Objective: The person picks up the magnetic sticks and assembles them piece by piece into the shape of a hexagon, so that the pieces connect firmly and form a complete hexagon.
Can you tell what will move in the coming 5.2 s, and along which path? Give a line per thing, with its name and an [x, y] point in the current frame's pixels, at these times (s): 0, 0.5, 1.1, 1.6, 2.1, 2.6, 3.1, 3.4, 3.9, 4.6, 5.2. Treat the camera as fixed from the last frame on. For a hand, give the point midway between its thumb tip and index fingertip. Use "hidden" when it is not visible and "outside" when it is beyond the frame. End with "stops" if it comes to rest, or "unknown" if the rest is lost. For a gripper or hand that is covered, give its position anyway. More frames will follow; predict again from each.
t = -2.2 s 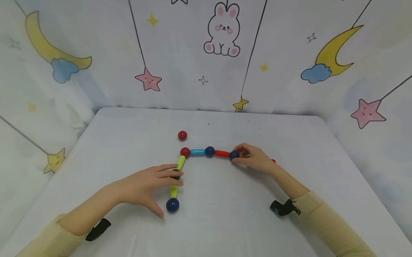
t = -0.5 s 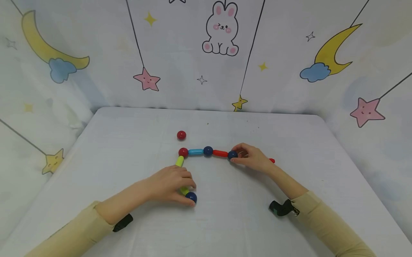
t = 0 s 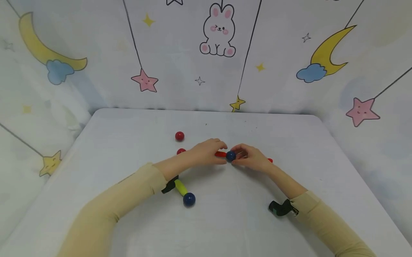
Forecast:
chain of magnetic sticks and balls: [184, 151] [189, 151] [186, 151] [182, 153] [173, 155] [166, 156] [163, 156] [162, 156] [163, 156] stops
red magnetic stick: [270, 161] [270, 161] [251, 158] [237, 158] [227, 157] [217, 159] [213, 160] [213, 160] [214, 160] [216, 156] [220, 155]
red magnetic ball: [180, 136] [180, 136] [180, 136] [180, 136] [180, 136] [180, 136] [180, 136] [179, 137] [206, 142] [228, 156] [229, 156]
left hand: [227, 157] [234, 156] [232, 157] [227, 158] [222, 159] [213, 160] [209, 160] [209, 160] [209, 160] [211, 158] [226, 158]
right hand: [234, 157] [253, 153] [253, 160] [239, 159] [229, 160] [216, 147] [187, 135] [179, 136] [207, 142] [229, 156] [231, 157]

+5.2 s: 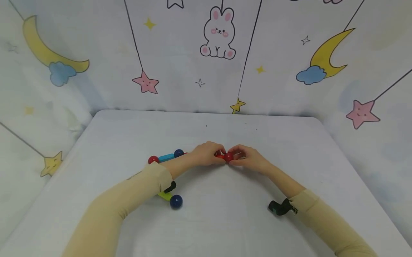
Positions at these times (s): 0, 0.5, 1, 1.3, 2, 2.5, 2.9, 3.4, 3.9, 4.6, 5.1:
chain of magnetic sticks and balls: [166, 157] [167, 157] [169, 155] [170, 155] [169, 155] [170, 154] [169, 154] [171, 157] [173, 159] [176, 161] [177, 162]
red magnetic ball: [229, 157] [229, 158] [231, 158] [231, 157] [231, 156] [231, 157] [231, 157] [231, 157] [231, 159] [227, 172] [229, 174]
red magnetic stick: hidden [266, 169] [242, 164] [239, 166] [239, 167] [238, 166] [239, 167] [237, 168] [231, 171] [221, 182] [221, 184]
left hand: [226, 159] [227, 158] [228, 157] [230, 157] [227, 158] [196, 199] [180, 205] [195, 201] [201, 200] [213, 197] [214, 187]
right hand: [231, 158] [265, 171] [242, 167] [240, 166] [239, 166] [238, 166] [239, 161] [238, 167] [234, 170] [226, 182] [224, 180]

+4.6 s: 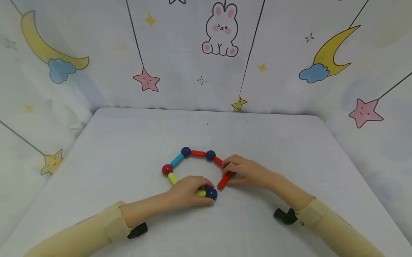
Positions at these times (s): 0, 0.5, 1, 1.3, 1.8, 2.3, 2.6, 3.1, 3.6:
chain of magnetic sticks and balls: [177, 160] [178, 161] [181, 160] [188, 157] [195, 154] [198, 151] stops
red magnetic stick: [218, 162] [219, 163] [220, 164] [225, 160] [230, 155] [232, 154] stops
red magnetic ball: [229, 171] [231, 173] [231, 171] [233, 166] [237, 164] [240, 162] [240, 161] hidden hidden
red magnetic stick: [223, 182] [223, 184] [224, 183] [229, 181] [233, 177] stops
left hand: [215, 196] [216, 187] [181, 164] [190, 159] [197, 156] [201, 150] [201, 149] [201, 184] [202, 183]
right hand: [227, 181] [226, 179] [224, 169] [228, 166] [233, 161] [235, 160] [235, 159] [226, 182] [227, 186]

